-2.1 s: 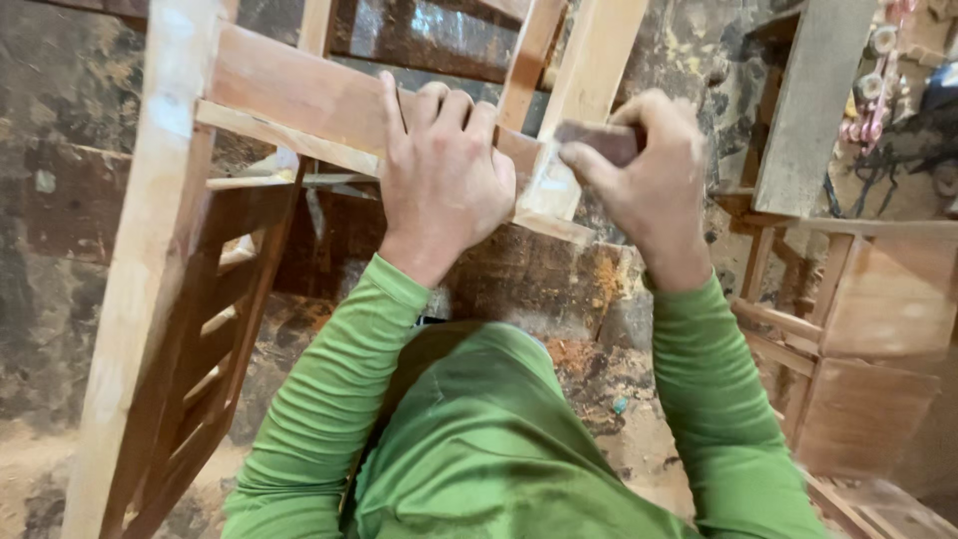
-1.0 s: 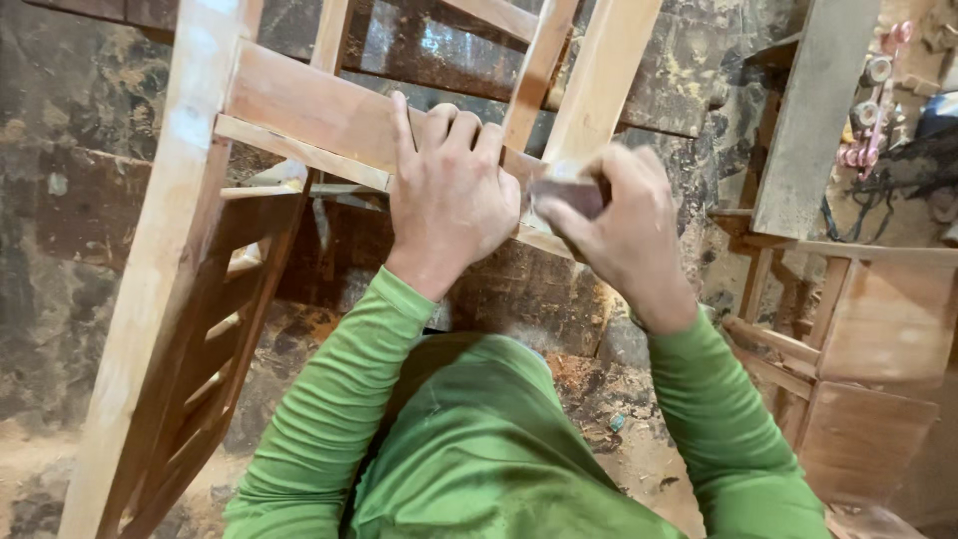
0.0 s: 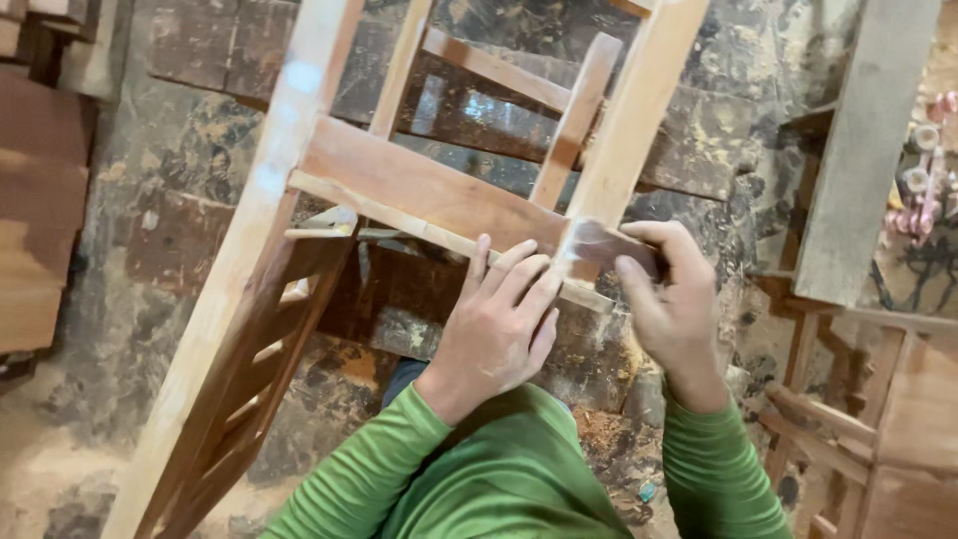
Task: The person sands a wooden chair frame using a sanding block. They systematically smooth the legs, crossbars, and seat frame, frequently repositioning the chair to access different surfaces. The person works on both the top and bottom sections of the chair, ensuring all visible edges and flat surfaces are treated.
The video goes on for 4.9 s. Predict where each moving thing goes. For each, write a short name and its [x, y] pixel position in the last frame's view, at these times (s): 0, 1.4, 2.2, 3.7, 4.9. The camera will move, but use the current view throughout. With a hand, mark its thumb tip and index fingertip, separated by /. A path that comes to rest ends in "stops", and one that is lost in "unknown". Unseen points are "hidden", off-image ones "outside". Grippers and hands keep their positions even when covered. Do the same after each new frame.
light wooden chair frame: [427, 192] [366, 157] [382, 165] [388, 205] [370, 201]
brown folded sandpaper block: [611, 249] [312, 150] [388, 177] [472, 264] [433, 248]
left hand: [553, 315]/[559, 266] [305, 169]/[263, 126] [315, 166]/[276, 125] [273, 188]/[268, 197] [267, 191]/[263, 196]
right hand: [630, 253]/[633, 230] [373, 252]/[350, 150] [429, 284]/[414, 172] [470, 268]/[456, 250] [447, 258]/[422, 232]

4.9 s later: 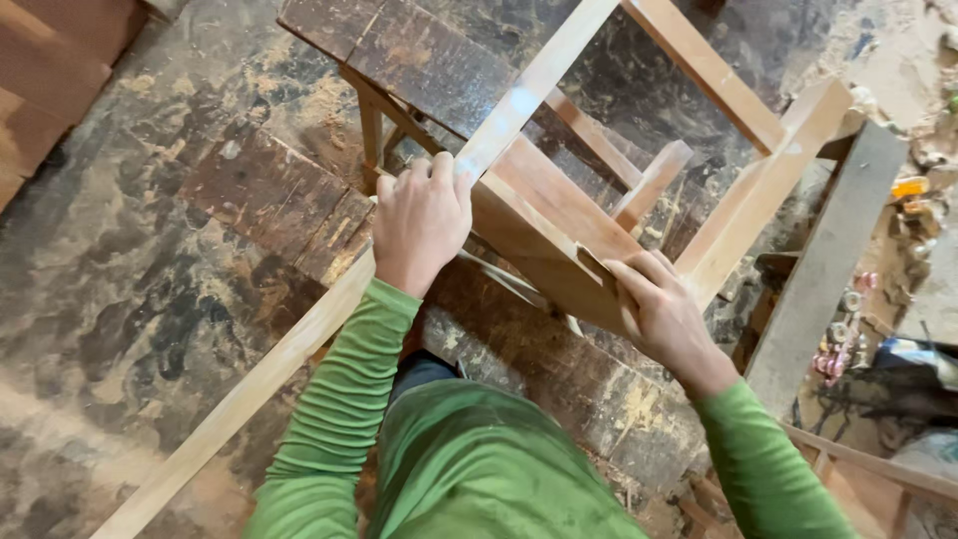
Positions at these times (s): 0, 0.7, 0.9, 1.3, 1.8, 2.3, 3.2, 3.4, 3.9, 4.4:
light wooden chair frame: [554, 210] [605, 214] [590, 206] [592, 200] [600, 184] stops
brown folded sandpaper block: [596, 266] [796, 299] [778, 271] [763, 221] [796, 158] [795, 129] hidden hidden hidden hidden
left hand: [465, 171]/[444, 173] [541, 175]/[528, 122] [630, 233]/[633, 185] [685, 273]/[672, 228] [693, 266]/[681, 220] [686, 254]/[668, 227] [685, 256]/[660, 232] stops
right hand: [606, 279]/[591, 251] [796, 318]/[794, 295] [788, 292]/[792, 276] [743, 237]/[746, 232] [740, 195]/[787, 157] [743, 150]/[783, 141] [728, 136]/[805, 129] [722, 145]/[802, 134] [715, 147]/[797, 136] [736, 132]/[812, 129]

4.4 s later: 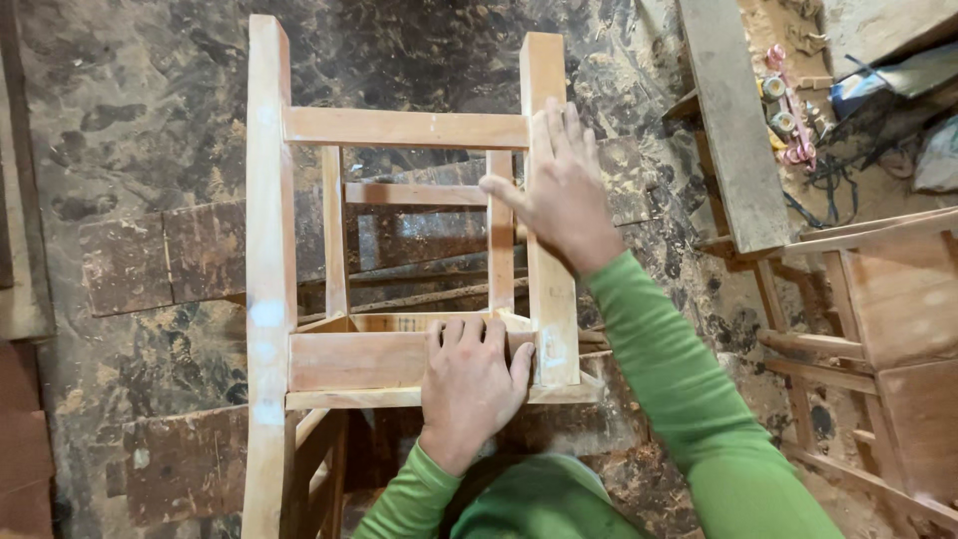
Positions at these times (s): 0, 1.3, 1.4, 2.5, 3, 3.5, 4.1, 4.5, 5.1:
right hand: [485, 190]/[552, 116] [484, 209]/[552, 126] [483, 195]/[548, 114] [481, 222]/[550, 138] [486, 177]/[551, 104] [488, 193]/[557, 117] [485, 182]/[562, 106] [479, 152]/[542, 73] [465, 72]/[527, 2]

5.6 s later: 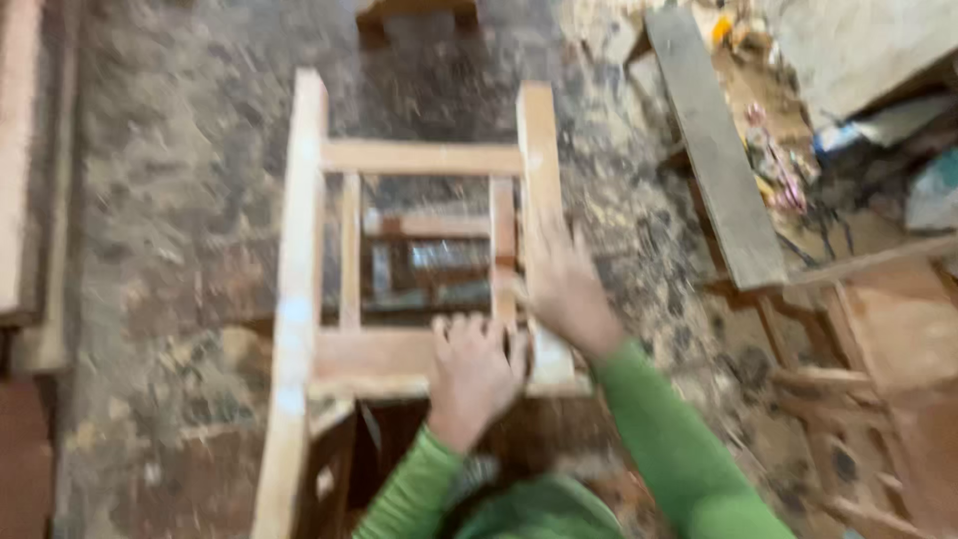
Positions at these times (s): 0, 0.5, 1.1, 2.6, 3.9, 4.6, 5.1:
light wooden chair frame: [412, 355] [411, 355] [428, 370] [406, 369] [327, 374] [353, 354] [354, 348]
brown folded sandpaper block: hidden [559, 282] [625, 325] [558, 344] [258, 350] [267, 343] [279, 362]
left hand: [523, 336]/[499, 332] [513, 338]/[496, 336] [517, 383]/[515, 368] [563, 398]/[503, 339] [251, 325]/[236, 343] [264, 316]/[244, 334] [274, 329]/[261, 339]
right hand: [494, 277]/[534, 211] [547, 310]/[553, 271] [627, 321]/[621, 297] [553, 358]/[564, 333] [329, 342]/[346, 320] [309, 384]/[360, 348] [309, 385]/[356, 342]

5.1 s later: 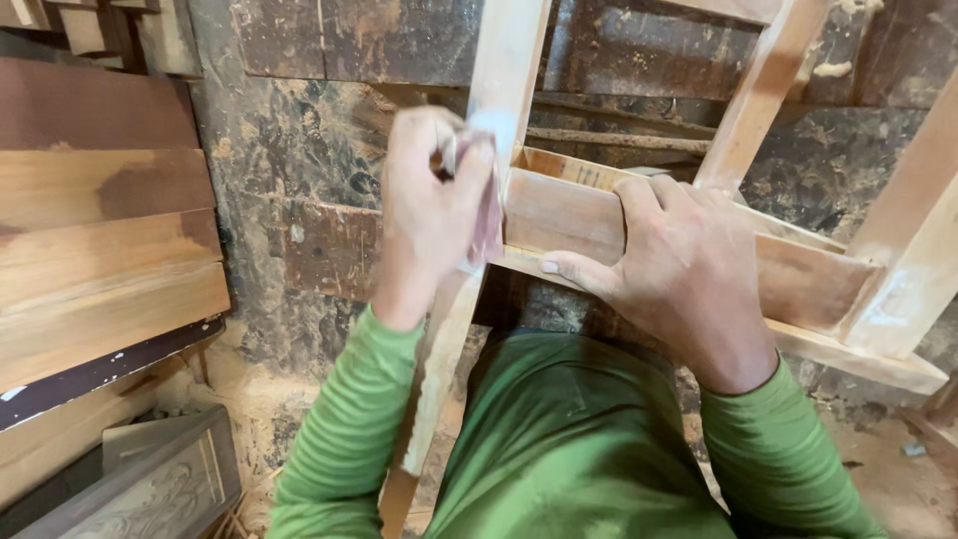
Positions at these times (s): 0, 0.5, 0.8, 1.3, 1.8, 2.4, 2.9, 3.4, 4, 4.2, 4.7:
light wooden chair frame: [651, 240] [649, 246] [642, 270] [622, 267] [601, 264] [599, 267] [593, 262] [595, 266] stops
brown folded sandpaper block: [482, 195] [483, 169] [530, 264] [608, 169] [558, 145] [552, 113] [537, 125] [522, 118] [502, 153] [522, 121] [498, 121]
left hand: [481, 140]/[457, 151] [484, 133]/[451, 154] [517, 234]/[503, 242] [536, 165]/[491, 84] [519, 224]/[491, 87] [523, 215]/[494, 88] [515, 206]/[485, 76] [514, 212]/[486, 87] [516, 219]/[488, 91] [516, 211]/[485, 85] [524, 217]/[497, 95]
right hand: [547, 261]/[629, 213] [555, 255]/[629, 223] [547, 258]/[560, 214] [606, 166]/[594, 152] [550, 147]/[581, 131] [539, 124]/[576, 127] [525, 129]/[561, 133] [513, 131]/[550, 133] [496, 145]/[532, 150] [510, 140]/[537, 162] [494, 127]/[526, 129]

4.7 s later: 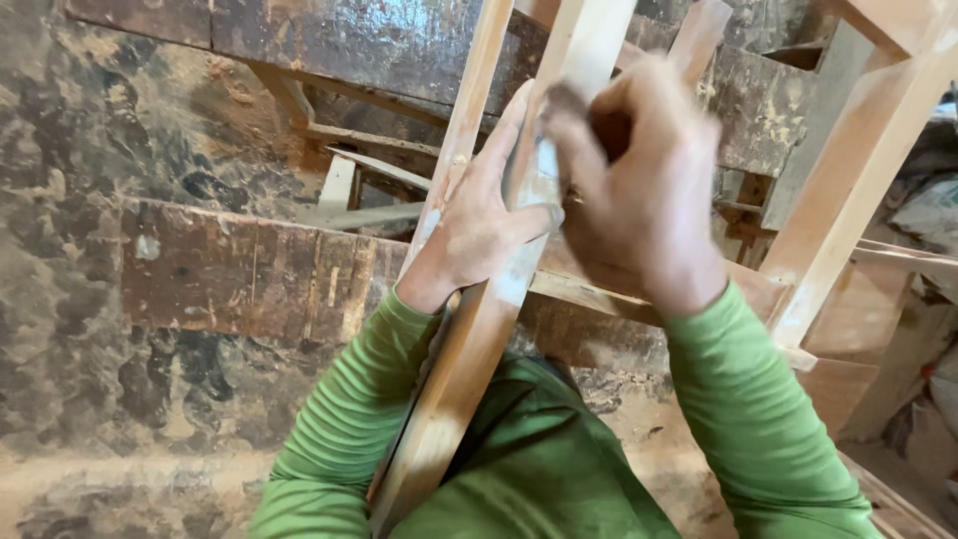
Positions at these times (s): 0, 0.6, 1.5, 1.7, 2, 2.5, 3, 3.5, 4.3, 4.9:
light wooden chair frame: [606, 262] [606, 264] [605, 250] [617, 265] [626, 271] [626, 284] stops
brown folded sandpaper block: [575, 111] [568, 110] [673, 243] [616, 339] [496, 362] [497, 345] [481, 356] [481, 350] [482, 326] [472, 361]
left hand: [551, 211]/[529, 85] [543, 212]/[526, 81] [506, 357]/[478, 184] [497, 229]/[432, 134] [468, 257]/[467, 191] [478, 393]/[464, 261] [475, 394]/[469, 262] [476, 385]/[469, 262] [466, 383]/[462, 259] [466, 387]/[461, 260]
right hand: [561, 117]/[614, 123] [557, 93]/[605, 105] [669, 258]/[690, 251] [591, 351]/[630, 308] [497, 392]/[501, 349] [525, 386]/[509, 321] [515, 403]/[489, 325] [501, 404]/[493, 320] [498, 382]/[500, 297] [490, 412]/[485, 325]

